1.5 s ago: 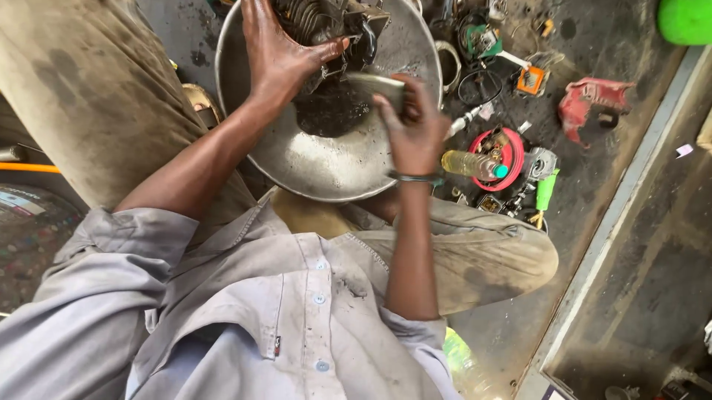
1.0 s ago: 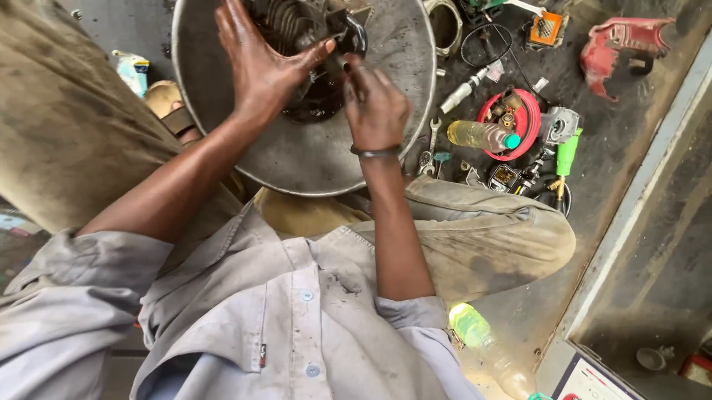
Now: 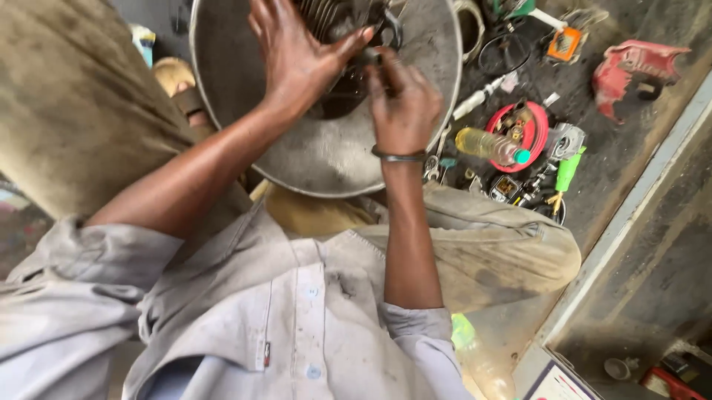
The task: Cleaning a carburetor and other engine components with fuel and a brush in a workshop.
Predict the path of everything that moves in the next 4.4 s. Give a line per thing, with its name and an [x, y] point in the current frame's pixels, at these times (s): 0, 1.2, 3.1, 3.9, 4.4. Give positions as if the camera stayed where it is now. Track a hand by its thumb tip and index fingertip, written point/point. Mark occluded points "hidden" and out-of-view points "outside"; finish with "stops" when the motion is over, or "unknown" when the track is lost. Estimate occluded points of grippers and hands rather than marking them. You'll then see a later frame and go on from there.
small engine block with cooling fins: [339, 22] [348, 29] [349, 41] stops
flat cleaning brush: [370, 56] [391, 28] [374, 42] [406, 48] [412, 48]
left hand: [364, 46]/outside [368, 23]/outside [349, 23]/[318, 11] [348, 77]/outside [341, 76]/outside
right hand: [370, 81]/[379, 56] [384, 53]/[387, 26] [375, 51]/[385, 30] [393, 54]/[409, 30] [405, 61]/[413, 39]

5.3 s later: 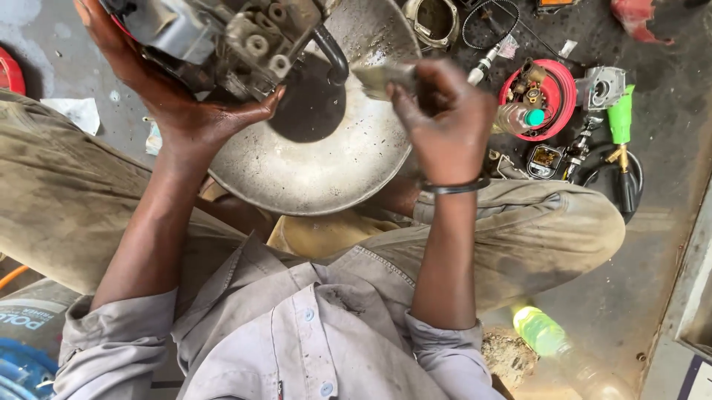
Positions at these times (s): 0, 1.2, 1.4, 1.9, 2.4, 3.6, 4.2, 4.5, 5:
small engine block with cooling fins: [228, 39] [233, 51] [236, 50] [278, 78] [298, 90] [297, 80] [297, 91] [300, 85] [303, 86]
flat cleaning brush: [389, 80] [350, 81] [346, 81] [338, 73] [341, 75] [343, 103] [346, 92] [330, 105] [340, 85]
left hand: [263, 110]/[95, 42] [242, 90]/[145, 40] [243, 68]/[127, 24] [287, 100]/[206, 36] [299, 114]/[250, 57] [305, 109]/[243, 55] [300, 110]/[245, 59] [301, 112]/[249, 59] [301, 115]/[258, 70]
right hand: [388, 87]/[398, 70] [358, 78]/[357, 70] [350, 86]/[348, 69] [345, 63]/[350, 64] [342, 80]/[349, 71] [348, 102]/[344, 82] [341, 105]/[340, 89] [339, 109]/[334, 92] [342, 93]/[339, 71]

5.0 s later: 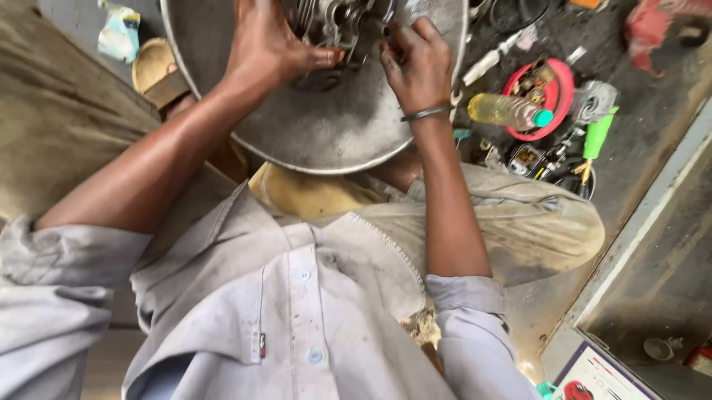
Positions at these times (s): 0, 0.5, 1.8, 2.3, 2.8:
small engine block with cooling fins: [337, 28] [333, 26] [330, 30] [326, 30] [321, 30]
flat cleaning brush: [385, 38] [381, 47] [401, 24] [392, 27] [379, 22]
left hand: [328, 62]/outside [325, 62]/[286, 2] [324, 58]/outside unknown
right hand: [384, 48]/[388, 21] [380, 44]/[391, 31] [405, 27]/[419, 12] [386, 28]/[395, 13] [380, 32]/[394, 31]

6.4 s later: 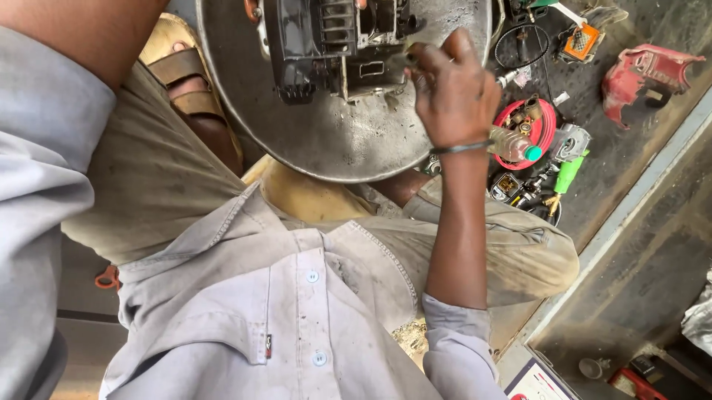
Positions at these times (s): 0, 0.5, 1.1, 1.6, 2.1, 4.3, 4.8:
small engine block with cooling fins: hidden [342, 39] [321, 30] [310, 38] [321, 37] [350, 51] hidden
flat cleaning brush: [405, 60] [413, 45] [374, 28] [379, 36] [372, 35] hidden [419, 51]
right hand: [419, 72]/[415, 49] [420, 58]/[431, 40] [391, 29]/[397, 17] [395, 33]/[388, 15] [393, 33]/[391, 23] [477, 48]/[491, 44] [422, 69]/[428, 43]

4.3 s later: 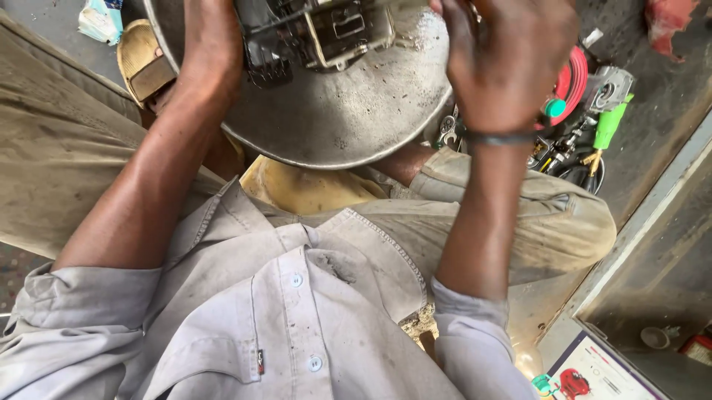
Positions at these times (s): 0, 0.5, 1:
flat cleaning brush: hidden [365, 27] [340, 20]
right hand: [438, 8]/[452, 0] [375, 46]/[372, 16] [364, 37]/[352, 9]

